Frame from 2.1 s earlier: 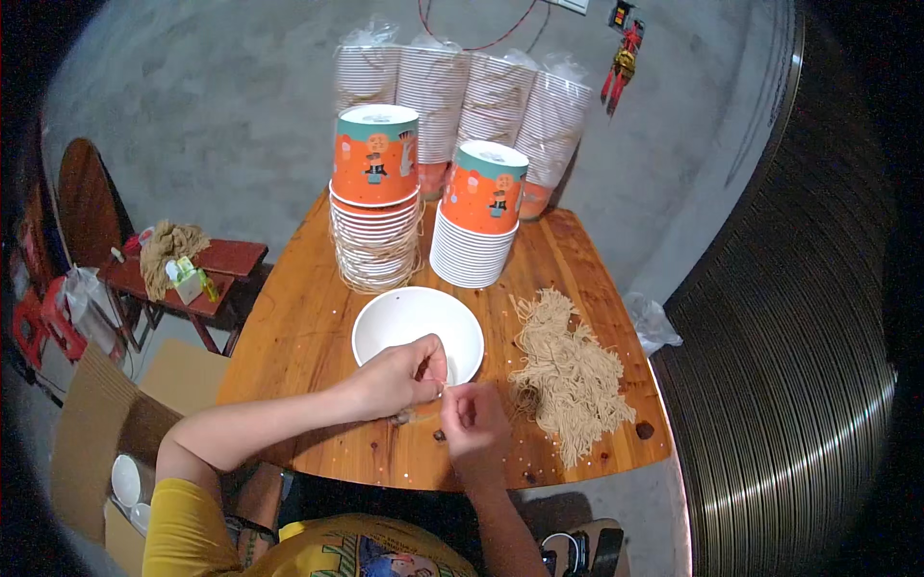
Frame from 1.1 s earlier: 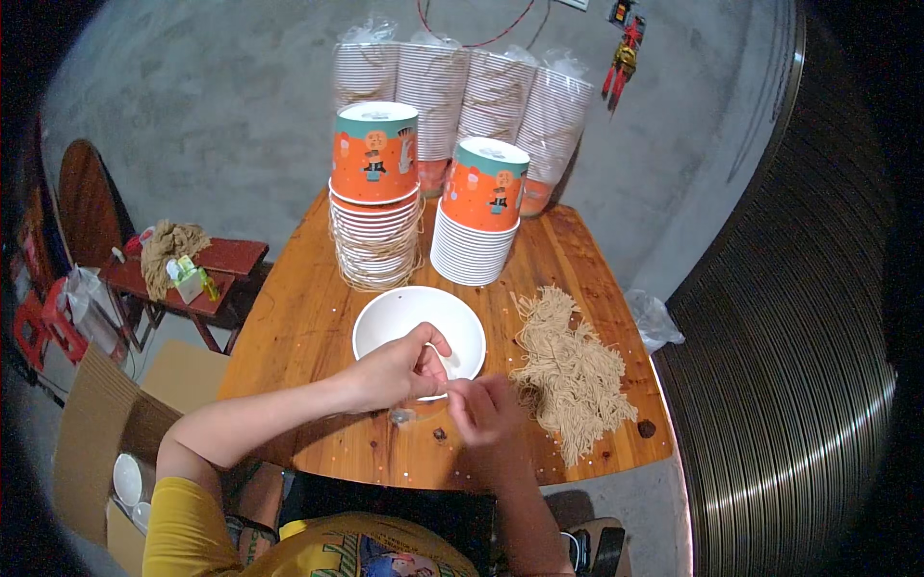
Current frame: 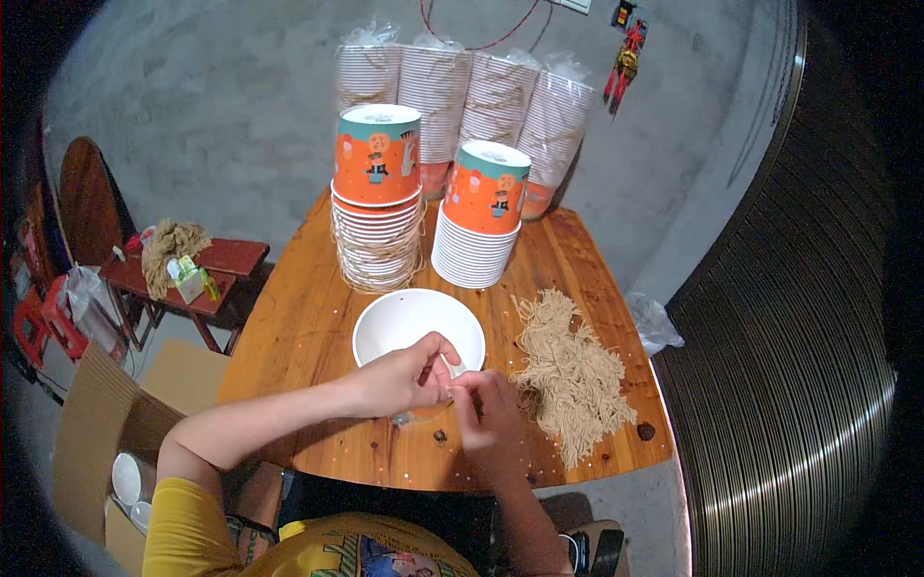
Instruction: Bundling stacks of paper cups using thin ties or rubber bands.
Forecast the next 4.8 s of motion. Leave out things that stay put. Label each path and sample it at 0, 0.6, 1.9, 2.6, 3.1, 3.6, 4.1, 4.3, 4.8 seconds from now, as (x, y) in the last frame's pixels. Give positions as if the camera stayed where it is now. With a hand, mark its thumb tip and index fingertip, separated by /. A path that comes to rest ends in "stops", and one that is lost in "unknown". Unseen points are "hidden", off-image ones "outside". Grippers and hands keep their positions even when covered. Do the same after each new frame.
orange paper bucket: (419, 348) (417, 349) (429, 351) (421, 364) (424, 359) (422, 363) (416, 363) (400, 361) (372, 353)
piece of twine: (450, 381) (453, 390) (451, 396) (398, 380) (403, 369) (394, 362) (388, 362) (395, 340) (443, 347)
left hand: (447, 392)/(448, 366) (437, 387)/(447, 365) (411, 401)/(410, 391) (383, 397)/(379, 389) (394, 375)/(385, 362) (374, 389)/(370, 381) (356, 400)/(356, 390) (331, 368)/(336, 360) (312, 330)/(316, 322)
right hand: (462, 389)/(465, 385) (467, 394)/(466, 394) (485, 387)/(485, 378) (424, 361)/(430, 362) (409, 364)/(418, 363) (408, 360)/(420, 360) (408, 356)/(416, 352) (435, 337)/(428, 337) (539, 377)/(532, 365)

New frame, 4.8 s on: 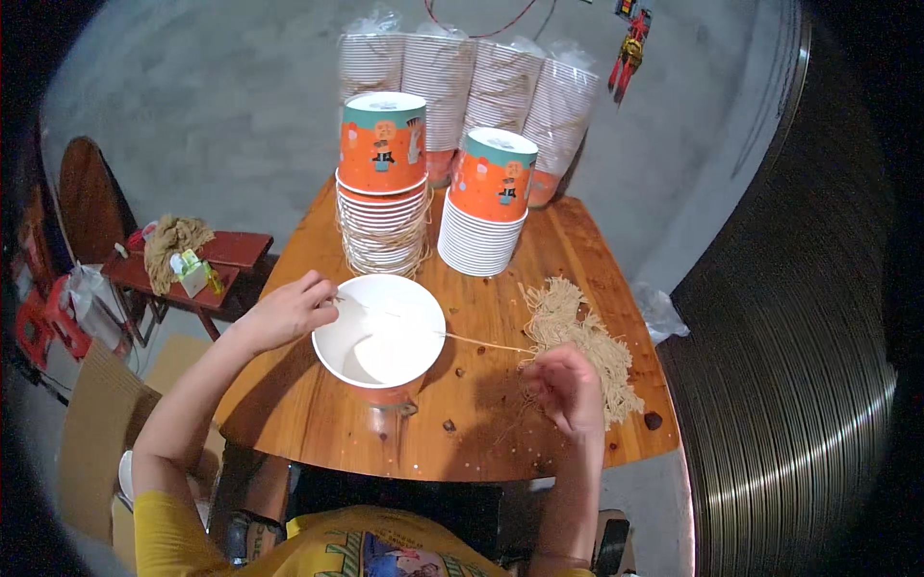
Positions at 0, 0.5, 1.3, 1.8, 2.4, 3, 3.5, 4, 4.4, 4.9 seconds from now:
orange paper bucket: (380, 343) (376, 340) (382, 341) (387, 336) (382, 337) (381, 334) (386, 340) (391, 344) (396, 344) (400, 346)
piece of twine: (452, 336) (456, 350) (453, 336) (441, 357) (430, 348) (429, 342) (440, 342) (432, 348) (447, 347) (454, 357)
left hand: (318, 322)/(323, 313) (474, 365)/(473, 352) (438, 355)/(452, 338) (424, 368)/(427, 353) (413, 358)/(415, 352) (419, 357)/(414, 356) (429, 331)/(428, 335) (445, 361)/(443, 362) (453, 363)/(451, 369) (457, 356)/(458, 362)
right hand: (548, 366)/(541, 354) (471, 340)/(462, 332) (471, 341)/(463, 326) (448, 365)/(450, 363) (440, 374)/(450, 370) (432, 368)/(441, 363) (444, 370)/(451, 367) (444, 359)/(448, 356) (459, 349)/(464, 341) (450, 376)/(460, 373)

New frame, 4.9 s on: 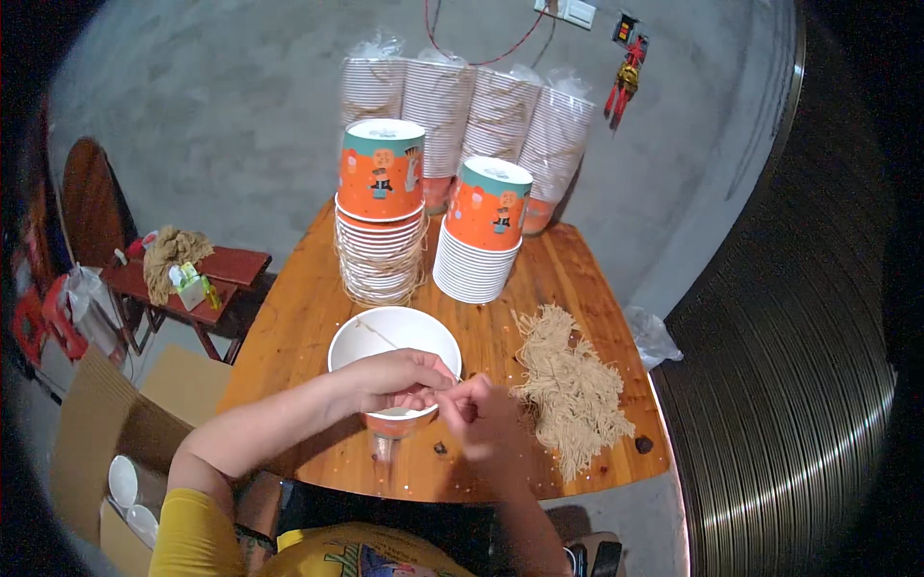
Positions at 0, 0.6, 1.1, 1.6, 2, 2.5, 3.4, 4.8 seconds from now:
left hand: (450, 380)/(451, 386) (446, 389)/(446, 378) (444, 380)/(450, 363) (436, 383)/(440, 372) (440, 381)/(436, 373) (438, 378)/(433, 371) (439, 376)/(440, 351) (448, 385)/(448, 365)
right hand: (442, 400)/(452, 397) (456, 393)/(463, 378) (454, 385)/(459, 379) (450, 383)/(458, 384) (449, 386)/(457, 384) (447, 386)/(456, 384) (452, 381)/(461, 370) (468, 374)/(468, 370)

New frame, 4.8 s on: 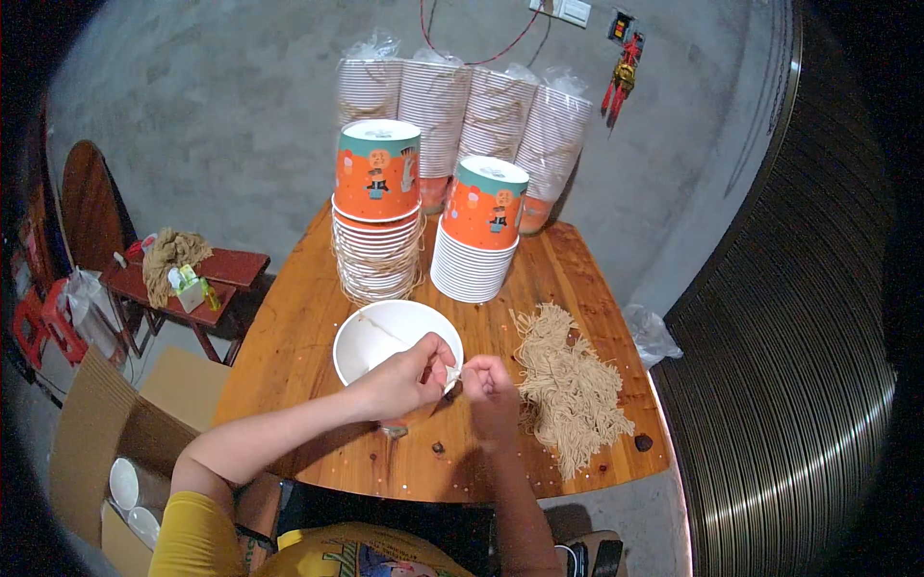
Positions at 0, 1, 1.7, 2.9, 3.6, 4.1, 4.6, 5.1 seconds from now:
orange paper bucket: (397, 362) (393, 362) (319, 200) (371, 174) stops
orange paper bucket: (484, 203) (484, 203) (484, 203) (478, 208) (492, 211) (488, 214) (518, 206) (515, 230)
stack of orange paper buckets: (476, 245) (476, 245) (476, 245) (476, 245) (479, 260) (477, 263) (485, 292) (490, 280)
piece of twine: (455, 372) (405, 336) (406, 211) hidden hidden hidden hidden hidden
left hand: (444, 385)/(445, 365) (406, 411)/(406, 408) (230, 117)/(251, 98) (373, 224)/(368, 198) (440, 272)/(434, 246) (432, 226)/(455, 234) (431, 257)/(439, 257) (422, 240)/(433, 228)
right hand: (465, 374)/(465, 370) (436, 378)/(433, 376) (403, 228)/(398, 236) (501, 201)/(509, 190) (530, 211)/(540, 200) (526, 213)/(533, 202) (578, 221)/(581, 205) (597, 308)/(606, 295)

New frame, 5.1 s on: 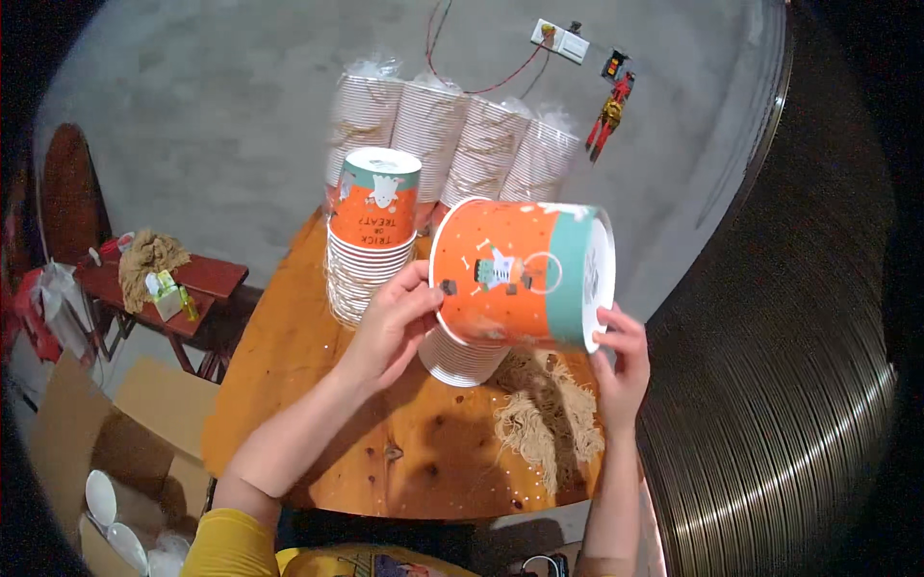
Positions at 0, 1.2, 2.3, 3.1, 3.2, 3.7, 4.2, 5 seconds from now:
orange paper bucket: (375, 199) (375, 199) (391, 376) (398, 381) (398, 381) (398, 381) (400, 379) (391, 389)
orange paper bucket: (521, 274) (528, 303) hidden hidden hidden hidden hidden hidden
piece of twine: hidden hidden hidden (426, 474) (410, 473) (395, 481) (414, 455) (412, 410)
left hand: (440, 282)/(449, 270) (362, 228)/(383, 220) (423, 432)/(460, 406) (401, 484)/(391, 480) (403, 491)/(388, 485) (389, 493)/(377, 486) (376, 429)/(378, 410) (371, 399)/(396, 382)
right hand: (590, 347)/(600, 337) (580, 386)/(591, 377) (507, 448)/(505, 427) (453, 479)/(456, 464) (424, 484)/(425, 466) (406, 480)/(405, 457) (426, 462)/(425, 461) (420, 416)/(422, 413)

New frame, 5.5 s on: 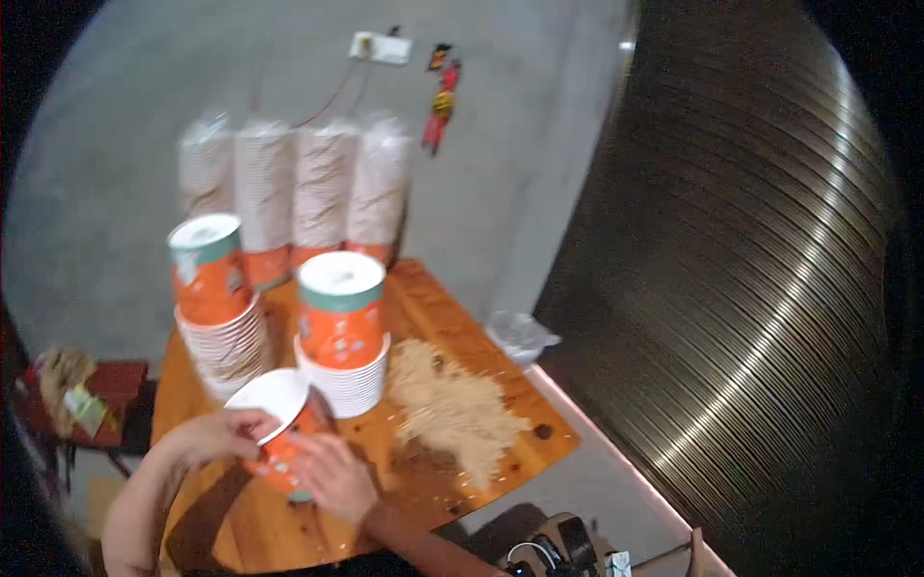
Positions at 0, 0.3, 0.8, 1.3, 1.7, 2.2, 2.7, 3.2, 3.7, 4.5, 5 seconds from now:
orange paper bucket: (280, 430) (287, 436) (292, 434) (286, 443) (288, 441) (276, 450) (279, 454) stops
piece of twine: (310, 461) (310, 467) (334, 445) (319, 457) (324, 456) (330, 458) (337, 460) (343, 462) stops
left hand: (265, 460)/(284, 435) (278, 468)/(296, 438) (291, 469)/(309, 449) (289, 481)/(298, 464) (294, 482)/(300, 465) (317, 471)/(323, 458) (315, 455)/(309, 455) (338, 458)/(341, 453) (346, 463)/(349, 463) (341, 460)/(344, 458) (333, 464)/(336, 451)
right hand: (302, 471)/(296, 455) (312, 472)/(311, 460) (347, 461)/(350, 455) (334, 471)/(335, 463) (335, 467)/(336, 459) (329, 470)/(335, 464) (341, 470)/(343, 466) (354, 475)/(362, 470) (349, 440)/(354, 442) (346, 476)/(352, 472) (358, 462)/(354, 457)

